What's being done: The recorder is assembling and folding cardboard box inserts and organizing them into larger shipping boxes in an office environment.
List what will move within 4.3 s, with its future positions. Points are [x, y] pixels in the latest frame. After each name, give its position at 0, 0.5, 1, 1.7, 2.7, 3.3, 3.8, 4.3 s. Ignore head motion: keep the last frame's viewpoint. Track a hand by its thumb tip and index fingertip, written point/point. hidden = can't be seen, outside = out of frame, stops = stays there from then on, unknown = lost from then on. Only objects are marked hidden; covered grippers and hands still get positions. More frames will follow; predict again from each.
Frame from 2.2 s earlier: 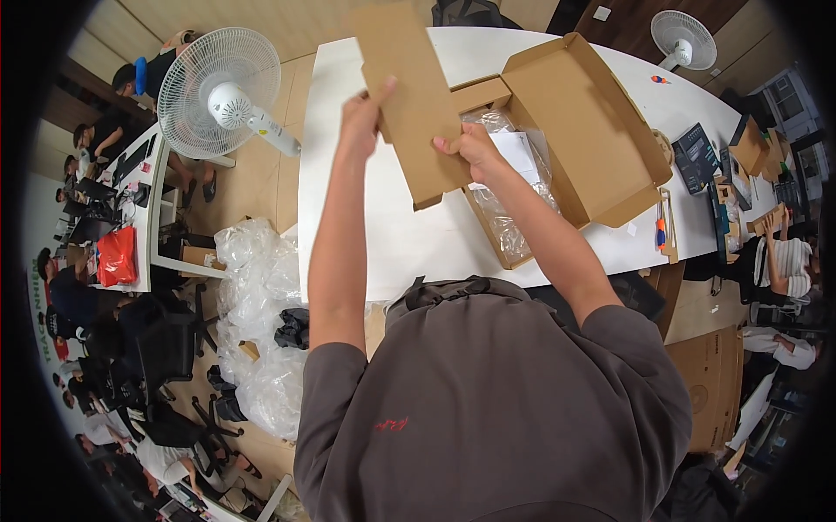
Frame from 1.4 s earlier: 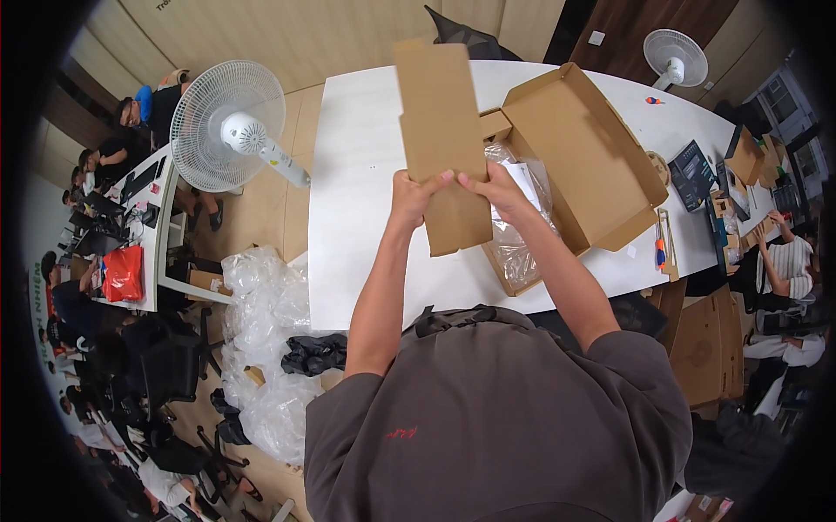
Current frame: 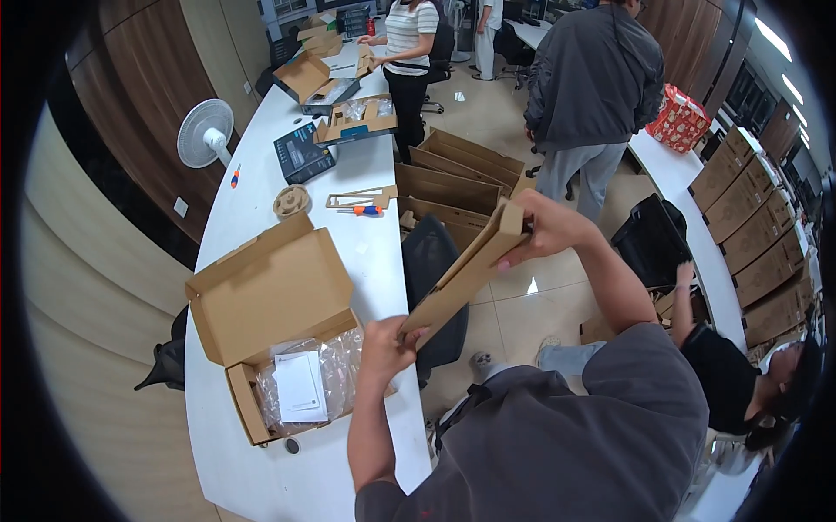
flattened brown cardboard sheet: [466, 271] [519, 202] [522, 185] [542, 162] [471, 190] [404, 188] hidden hidden
left hand: [423, 327]/[418, 321] [472, 234]/[470, 228] [473, 200]/[471, 193] [447, 224]/[438, 220] [453, 235]/[448, 230] [460, 249]/[455, 250] [478, 273]/[474, 280] [472, 260]/[469, 262]
right hand: [502, 269]/[484, 234] [547, 194]/[545, 181] [550, 182]/[552, 172] [567, 163]/[569, 160] [480, 187]/[490, 187] [412, 192]/[410, 188] [400, 219]/[399, 219] [451, 212]/[450, 212]

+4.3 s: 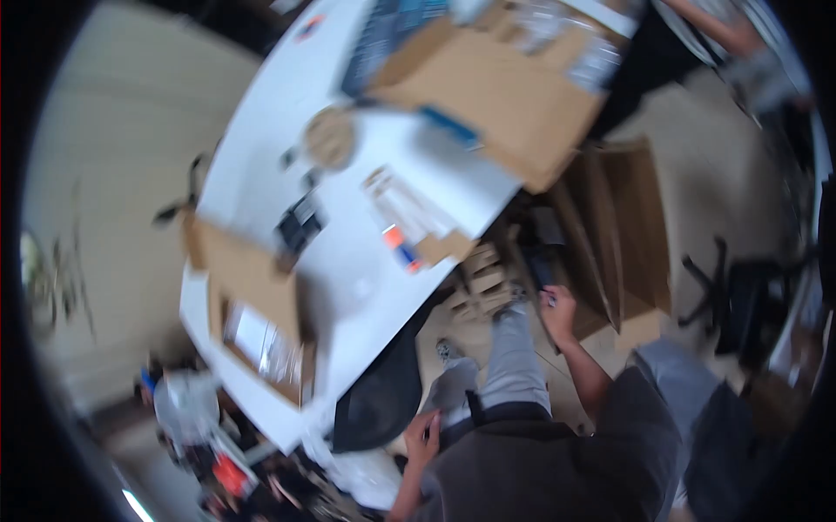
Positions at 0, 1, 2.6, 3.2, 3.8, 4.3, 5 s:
long narrow cardboard insert box: [221, 298] [221, 298] [317, 373] [341, 381] [323, 368] [300, 362] [309, 302]
left hand: [440, 418]/[440, 413] [301, 416]/[306, 413] [288, 396]/[278, 374] [320, 422]/[294, 393] [278, 405]/[271, 391] [276, 410]/[254, 402] [261, 400]/[258, 390]
right hand: [545, 292]/[547, 287] [344, 379]/[345, 371] [293, 425]/[296, 386] [343, 426]/[331, 397] [311, 414]/[296, 372] [278, 408]/[251, 394] [285, 329]/[286, 298]

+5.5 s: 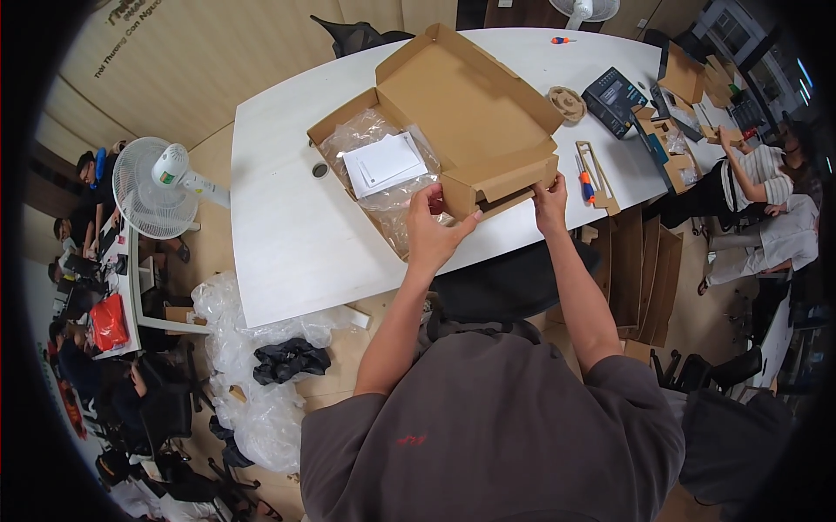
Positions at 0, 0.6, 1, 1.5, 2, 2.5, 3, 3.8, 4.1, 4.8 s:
long narrow cardboard insert box: [499, 181] [507, 187] [503, 187] [516, 185] [515, 183] [502, 178] [524, 184] [541, 182] [530, 177] [514, 174]
left hand: [476, 214]/[442, 189] [486, 230]/[449, 206] [485, 225]/[446, 197] [467, 221]/[453, 201] [456, 207]/[443, 204] [416, 204]/[438, 193] [466, 197]/[463, 198] [485, 194]/[473, 180] [473, 193]/[463, 182] [455, 189]/[444, 174]
right hand: [531, 177]/[544, 169] [537, 180]/[552, 167] [535, 180]/[551, 167] [549, 182]/[565, 171] [553, 178]/[571, 169] [541, 170]/[574, 141] [556, 182]/[591, 158] [570, 190]/[613, 169] [564, 174]/[599, 148] [544, 178]/[570, 146]

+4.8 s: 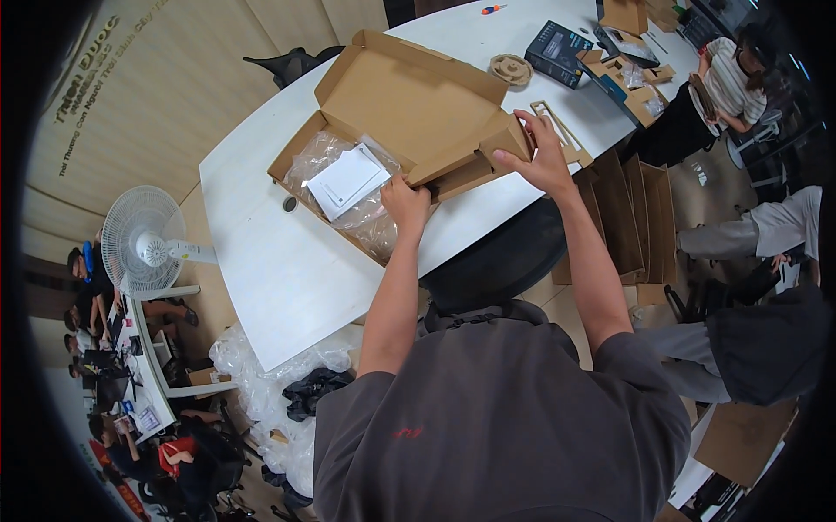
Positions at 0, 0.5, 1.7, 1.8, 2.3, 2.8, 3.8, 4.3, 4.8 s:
long narrow cardboard insert box: [468, 158] [445, 172] [388, 231] [391, 228] [374, 227] [370, 220] [388, 233] [404, 230] [410, 231]
left hand: [418, 188]/[404, 178] [402, 199]/[384, 195] [356, 261]/[330, 262] [355, 259]/[325, 261] [336, 249]/[304, 258] [332, 235]/[297, 245] [350, 254]/[334, 248] [357, 233]/[317, 243] [360, 226]/[319, 239]
right hand: [495, 154]/[514, 114] [498, 160]/[498, 126] [441, 212]/[427, 173] [447, 215]/[432, 177] [432, 209]/[431, 175] [421, 207]/[434, 165] [426, 242]/[432, 191] [451, 251]/[465, 199] [456, 263]/[475, 212]

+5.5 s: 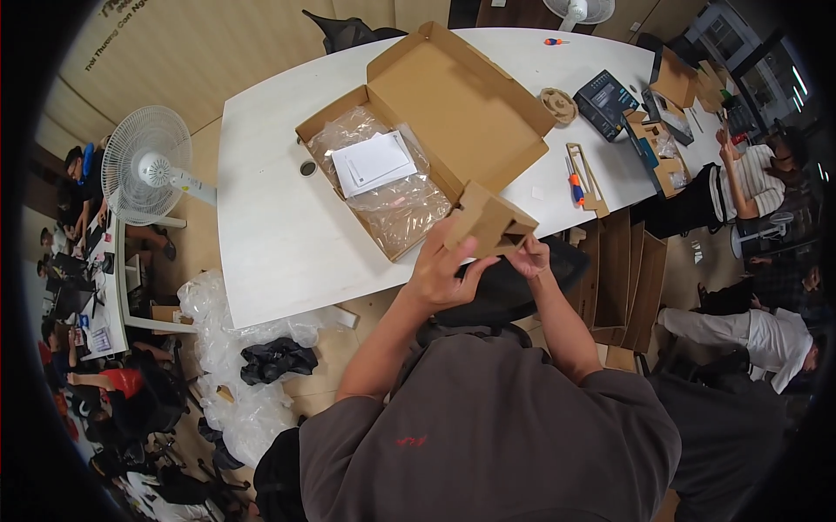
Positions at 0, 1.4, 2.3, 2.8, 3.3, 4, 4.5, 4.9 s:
long narrow cardboard insert box: [489, 223] [454, 248] [473, 252] [481, 249] [483, 248] [487, 245] [488, 247] [483, 239]
left hand: [492, 258]/[472, 232] [452, 245]/[444, 219] [468, 253]/[458, 219] [477, 250]/[461, 218] [482, 251]/[466, 217] [485, 249]/[470, 216] [488, 251]/[472, 217] [479, 242]/[462, 211]
right hand: [529, 246]/[508, 215] [463, 249]/[466, 217] [476, 250]/[476, 226] [484, 247]/[482, 220] [488, 243]/[485, 217] [493, 232]/[495, 222] [494, 232]/[495, 223] [490, 224]/[488, 217]

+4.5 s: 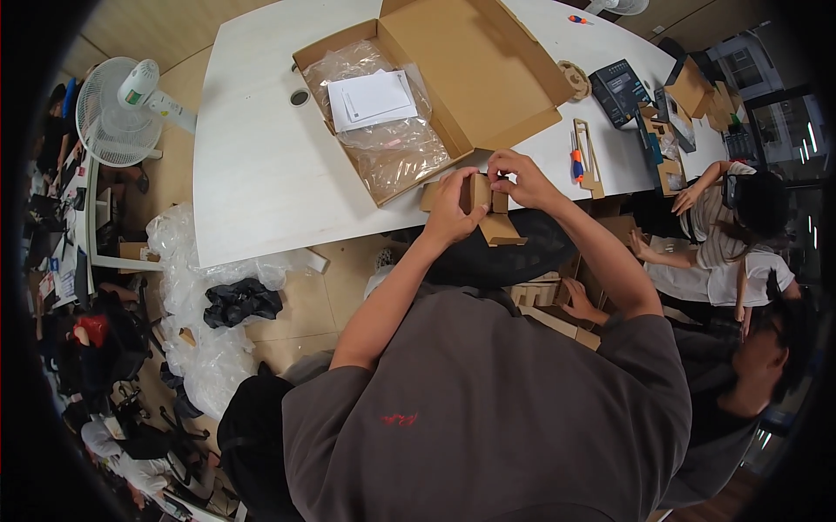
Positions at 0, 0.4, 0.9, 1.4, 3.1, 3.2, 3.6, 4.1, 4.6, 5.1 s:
long narrow cardboard insert box: [486, 204] [482, 194] [474, 192] [459, 188] [462, 190] [461, 188] [464, 196] [461, 195] [442, 171] [428, 175]
left hand: [485, 208]/[474, 169] [477, 197]/[464, 161] [467, 195]/[455, 160] [451, 190]/[439, 158] [454, 196]/[440, 161] [454, 195]/[440, 157] [457, 203]/[465, 172] [451, 196]/[459, 162] [418, 183]/[422, 166] [403, 185]/[401, 176]
right hand: [494, 189]/[497, 180] [491, 181]/[491, 173] [474, 172]/[475, 168] [490, 163]/[491, 165] [467, 174]/[475, 154] [469, 174]/[477, 153] [461, 203]/[473, 152] [467, 187]/[468, 154] [469, 164]/[465, 136] [458, 167]/[448, 145]

